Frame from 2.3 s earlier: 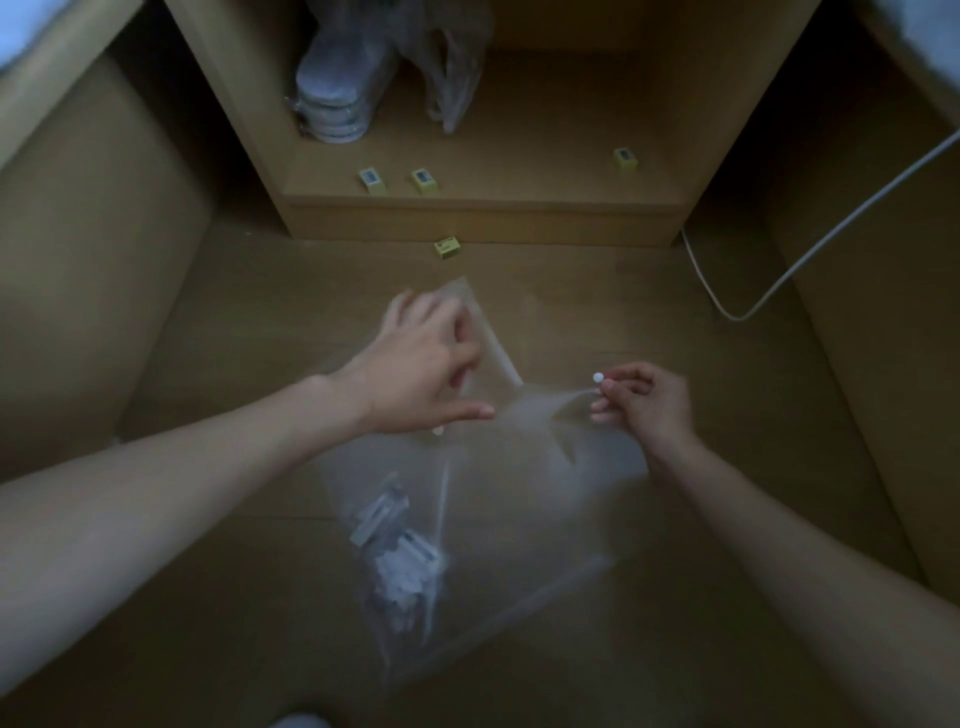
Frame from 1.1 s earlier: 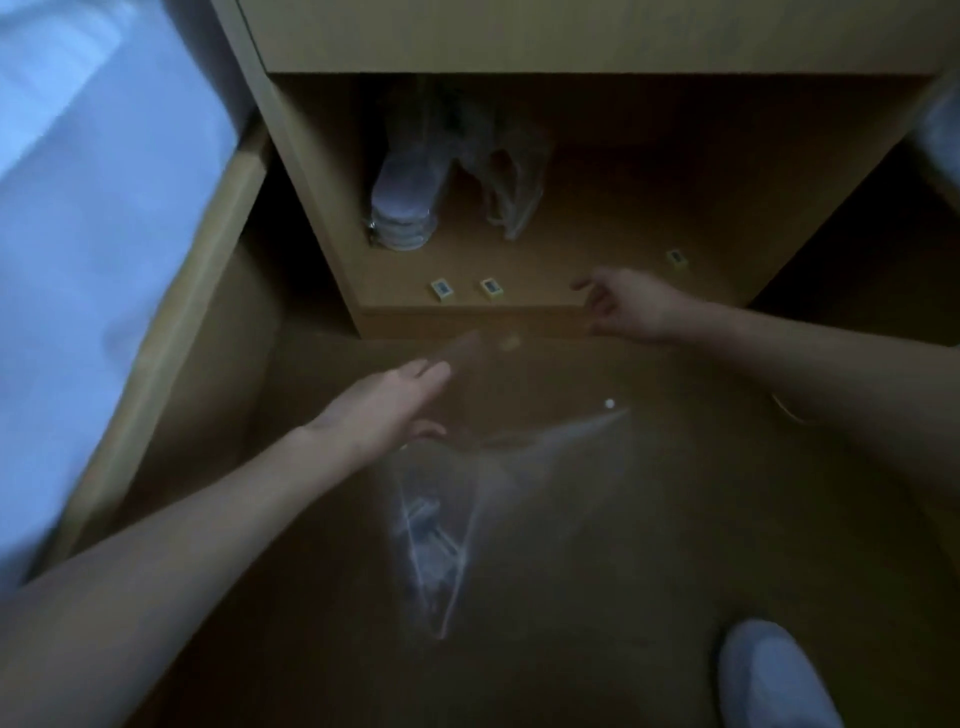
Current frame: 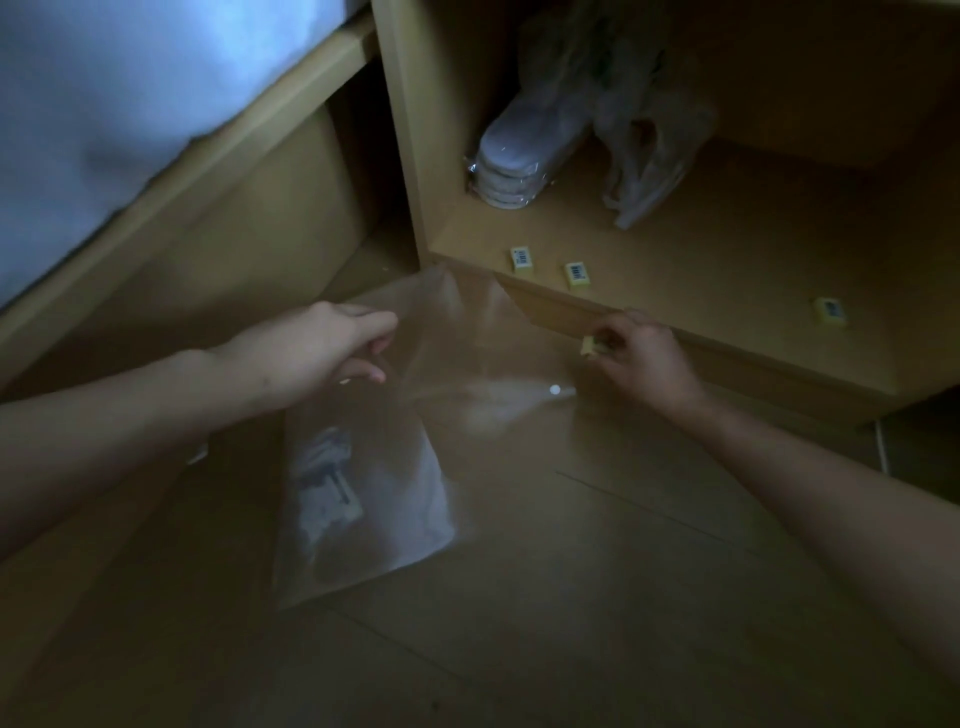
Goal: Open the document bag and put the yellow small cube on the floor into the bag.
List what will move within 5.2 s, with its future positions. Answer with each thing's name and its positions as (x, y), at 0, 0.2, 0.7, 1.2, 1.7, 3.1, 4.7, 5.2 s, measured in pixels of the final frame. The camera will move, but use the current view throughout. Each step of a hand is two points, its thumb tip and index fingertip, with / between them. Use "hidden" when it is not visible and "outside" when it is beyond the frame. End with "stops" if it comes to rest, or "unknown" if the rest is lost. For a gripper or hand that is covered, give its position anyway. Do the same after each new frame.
translucent plastic document bag: (408, 443) (420, 444) (412, 452) (447, 433) (444, 411) (436, 428) (495, 459) (565, 431)
small yellow block eraser: (590, 347) (553, 352) (471, 425) (577, 422) stops
small yellow block eraser: (578, 275) (578, 275) (578, 275) (578, 275) (576, 272) (597, 447) stops
left hand: (383, 380)/(372, 349) (405, 386)/(395, 361) (409, 391)/(393, 363) (436, 374)/(421, 352) (430, 347)/(414, 330) (433, 353)/(428, 332) (502, 393)/(492, 366) (561, 357)/(543, 329)
right hand: (595, 354)/(592, 332) (556, 363)/(551, 333) (480, 432)/(459, 410) (601, 302)/(591, 279) (556, 284)/(572, 260) (551, 293)/(552, 264) (535, 410)/(519, 378) (795, 338)/(815, 297)

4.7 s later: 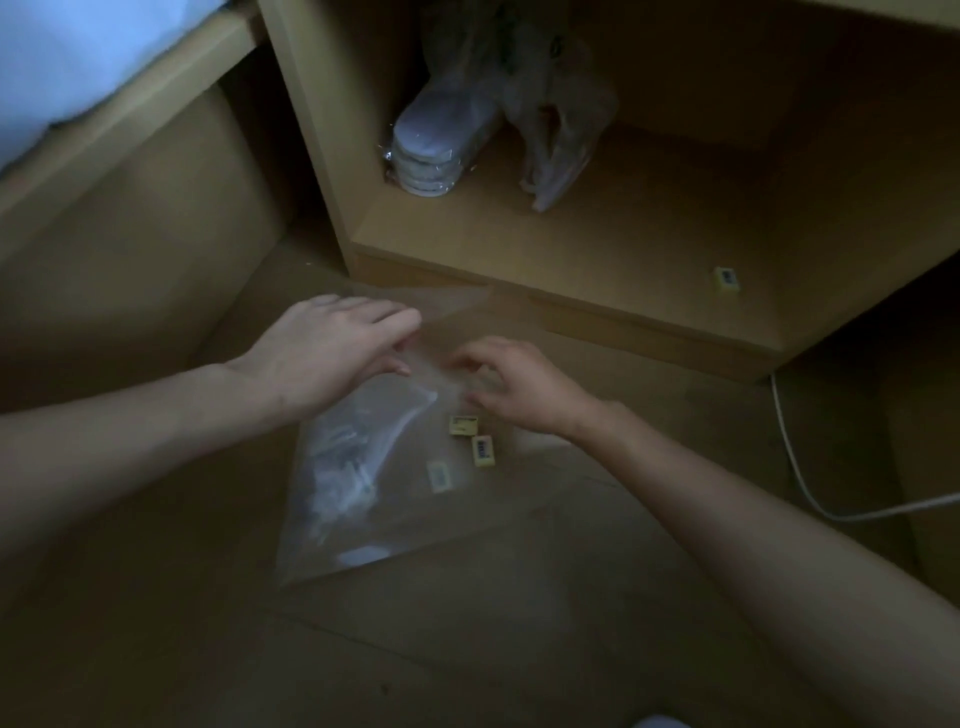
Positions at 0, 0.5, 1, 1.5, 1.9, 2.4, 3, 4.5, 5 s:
translucent plastic document bag: (420, 438) (489, 406) (490, 401) (477, 410) (458, 403) (447, 301) hidden hidden hidden
small yellow block eraser: (463, 426) (463, 426) (463, 426) (463, 426) (463, 426) (519, 348) hidden hidden hidden
small yellow block eraser: (483, 449) (483, 449) (483, 449) (483, 449) (483, 449) (534, 380) hidden hidden hidden
small yellow block eraser: (439, 476) (439, 476) (439, 476) (439, 476) (439, 476) (486, 382) hidden hidden hidden
small yellow block eraser: (726, 279) (726, 279) (693, 286) (560, 348) (481, 418) (488, 375) outside hidden hidden
left hand: (422, 374)/(410, 348) (480, 335)/(460, 309) (486, 335)/(469, 313) (473, 332)/(456, 309) (450, 338)/(425, 314) (431, 291)/(427, 270) unknown
right hand: (463, 390)/(446, 361) (696, 304)/(711, 266) (697, 293)/(684, 271) (550, 356)/(532, 338) (501, 381)/(476, 368) (518, 323)/(494, 314) unknown

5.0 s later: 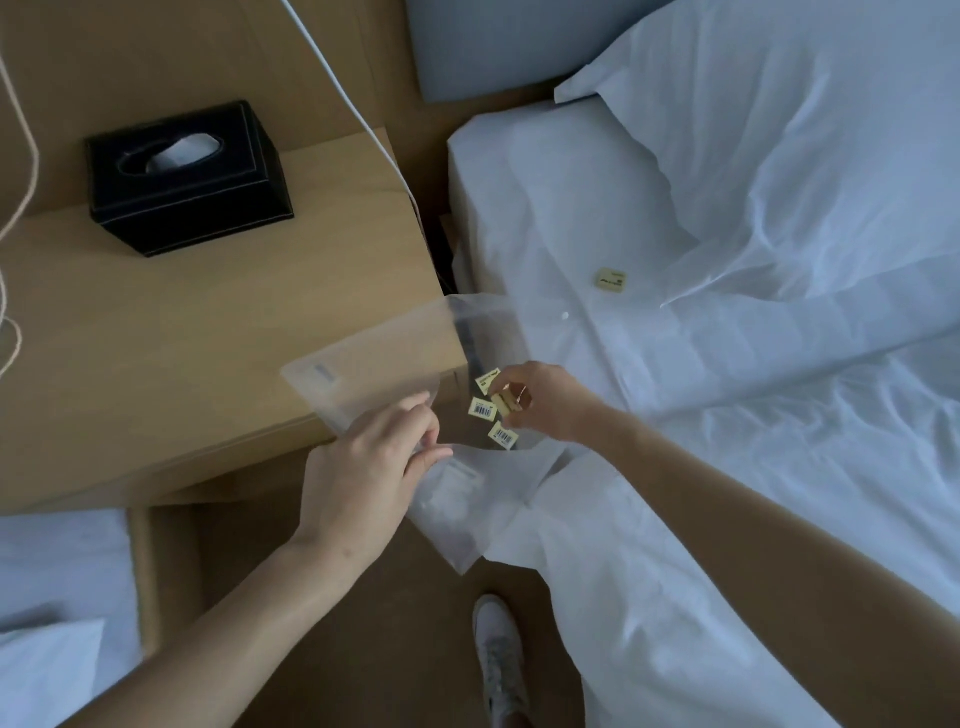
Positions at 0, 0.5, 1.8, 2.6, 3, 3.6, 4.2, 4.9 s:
translucent plastic document bag: (442, 420) (443, 400) (419, 411) (95, 591) outside (182, 366) (233, 378) (216, 363)
small yellow block eraser: (489, 381) (490, 389) (486, 379) (272, 440) (210, 390) hidden hidden hidden
small yellow block eraser: (517, 391) (516, 392) (514, 381) (294, 430) (228, 383) hidden hidden hidden
small yellow block eraser: (509, 399) (473, 424) (439, 437) hidden hidden hidden hidden hidden
small yellow block eraser: (609, 281) (609, 281) (474, 420) hidden hidden hidden hidden hidden
left hand: (452, 451)/(420, 445) (464, 421)/(435, 421) (441, 420)/(410, 419) (70, 584)/(27, 594) outside (95, 327)/(82, 341) (97, 336)/(59, 317) (90, 356)/(80, 353)
right hand: (502, 420)/(488, 387) (574, 310)/(560, 292) (504, 355)/(488, 350) (333, 487)/(325, 448) (204, 452)/(246, 393) (273, 346)/(317, 311) (351, 326)/(341, 320) (321, 307)/(310, 311)

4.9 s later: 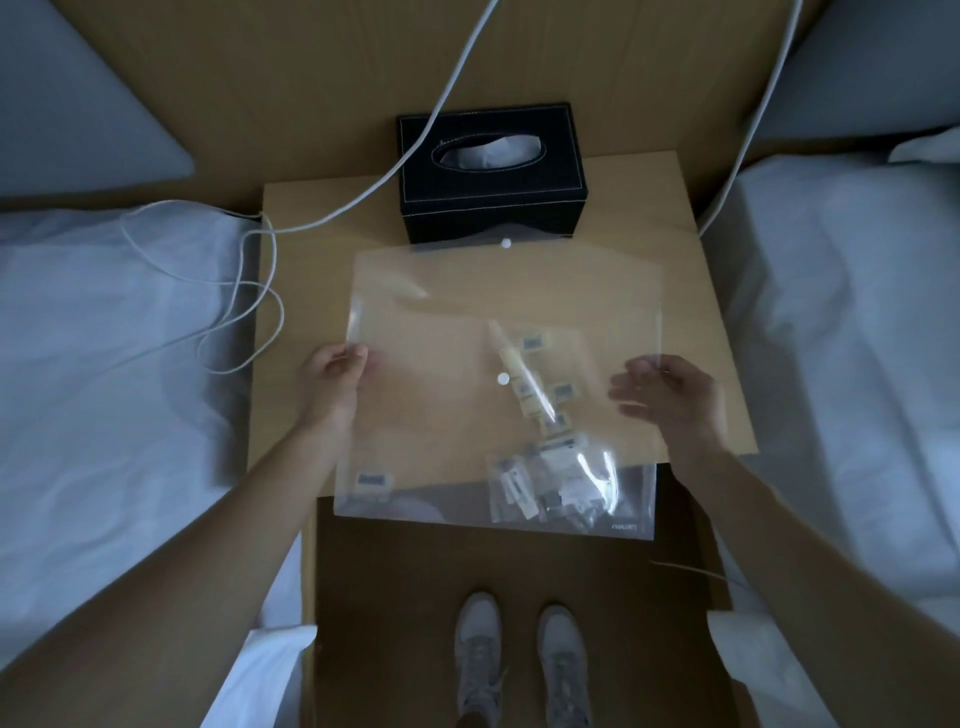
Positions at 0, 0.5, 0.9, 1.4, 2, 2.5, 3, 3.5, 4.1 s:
translucent plastic document bag: (502, 398) (576, 342) hidden hidden hidden hidden (546, 457) (528, 381) (522, 389)
left hand: (361, 355)/(362, 353) (208, 274)/(212, 267) unknown
right hand: (634, 363)/(630, 367) outside/(956, 301) unknown

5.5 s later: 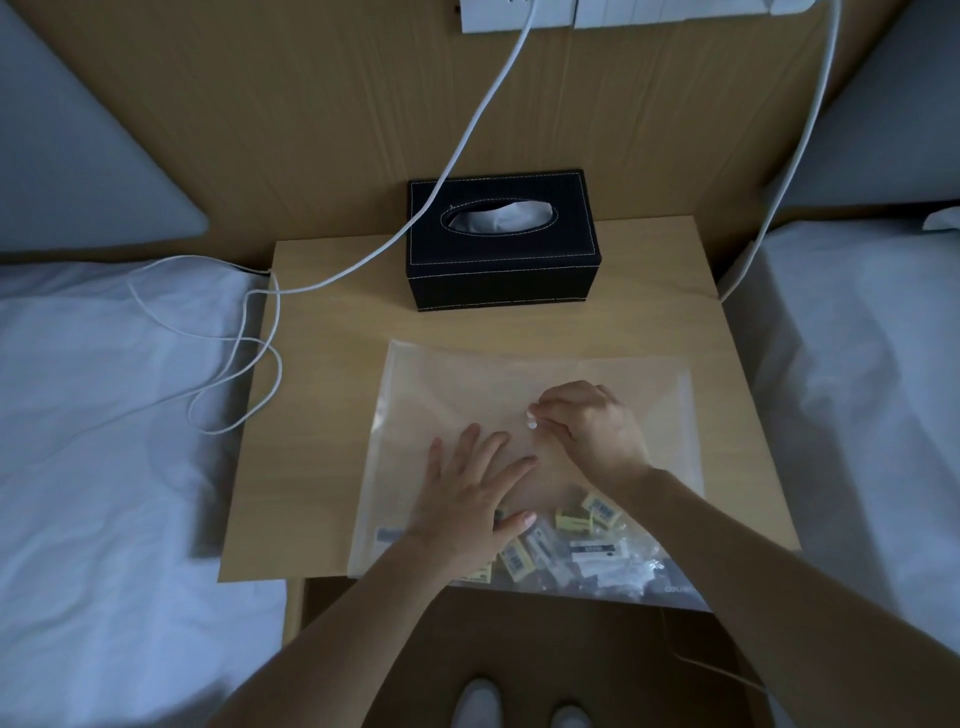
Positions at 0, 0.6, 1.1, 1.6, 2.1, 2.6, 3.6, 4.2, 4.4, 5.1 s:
translucent plastic document bag: (533, 473) (531, 472) (529, 472) (533, 476) (532, 475) (528, 472) (531, 475) (530, 471) (522, 478) (262, 680)
left hand: (533, 508)/(533, 450) (533, 507)/(534, 448) (532, 502)/(531, 443) (456, 435)/(444, 377) (431, 424)/(420, 377) (404, 427)/(506, 374) (451, 434)/(521, 401) (370, 504)/(354, 471) (358, 521)/(355, 516) outside
right hand: (545, 432)/(537, 429) (545, 434)/(535, 432) (546, 412)/(539, 410) (645, 377)/(669, 341) (656, 390)/(642, 350) (564, 419)/(546, 403) (569, 454)/(543, 420) (677, 501)/(699, 472) (675, 509)/(684, 491) (651, 612)/(654, 595)

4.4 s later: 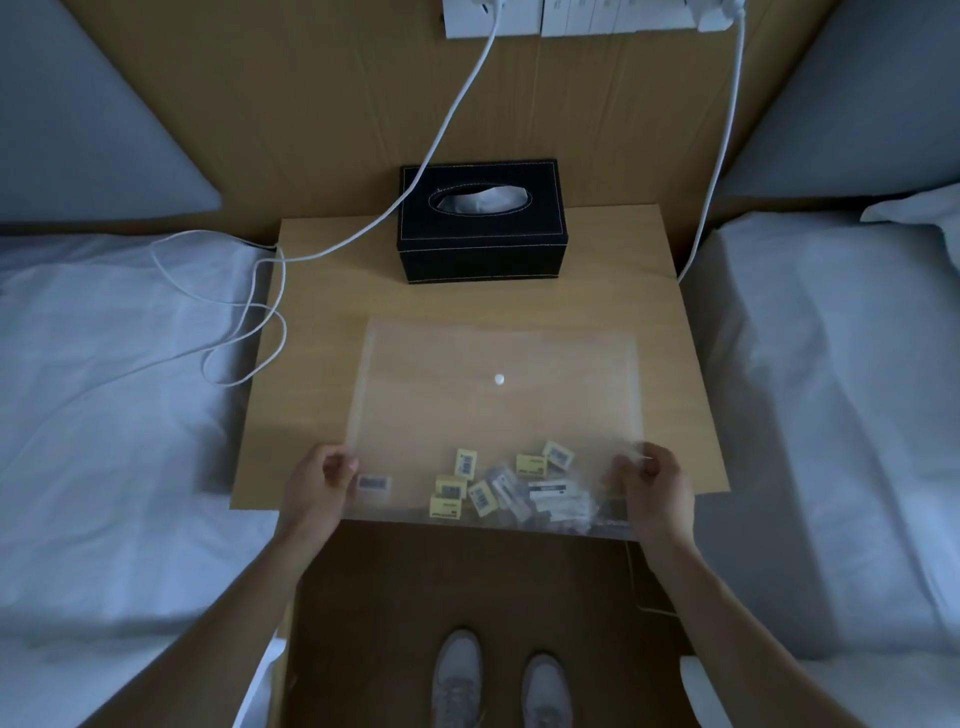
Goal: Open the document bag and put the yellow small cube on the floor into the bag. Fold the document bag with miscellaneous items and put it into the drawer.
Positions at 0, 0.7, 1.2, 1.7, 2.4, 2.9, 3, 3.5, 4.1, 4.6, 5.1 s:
translucent plastic document bag: (495, 428) (283, 492) hidden hidden outside outside outside outside outside hidden hidden
left hand: (351, 461)/(350, 459) outside unknown
right hand: (624, 455)/(635, 443) (555, 469)/(557, 456) unknown

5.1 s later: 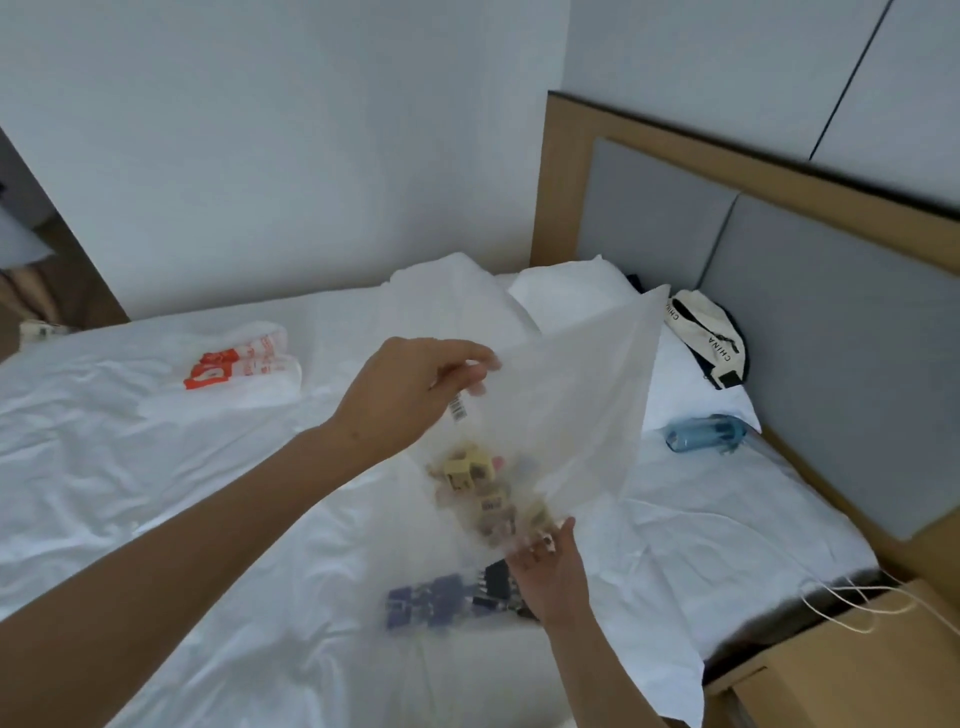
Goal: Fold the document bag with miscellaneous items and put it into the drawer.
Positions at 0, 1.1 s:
translucent plastic document bag: (543, 420) (531, 342)
left hand: (478, 364)/(497, 366) (471, 246)/(487, 254)
right hand: (563, 518)/(527, 513) (565, 435)/(521, 437)

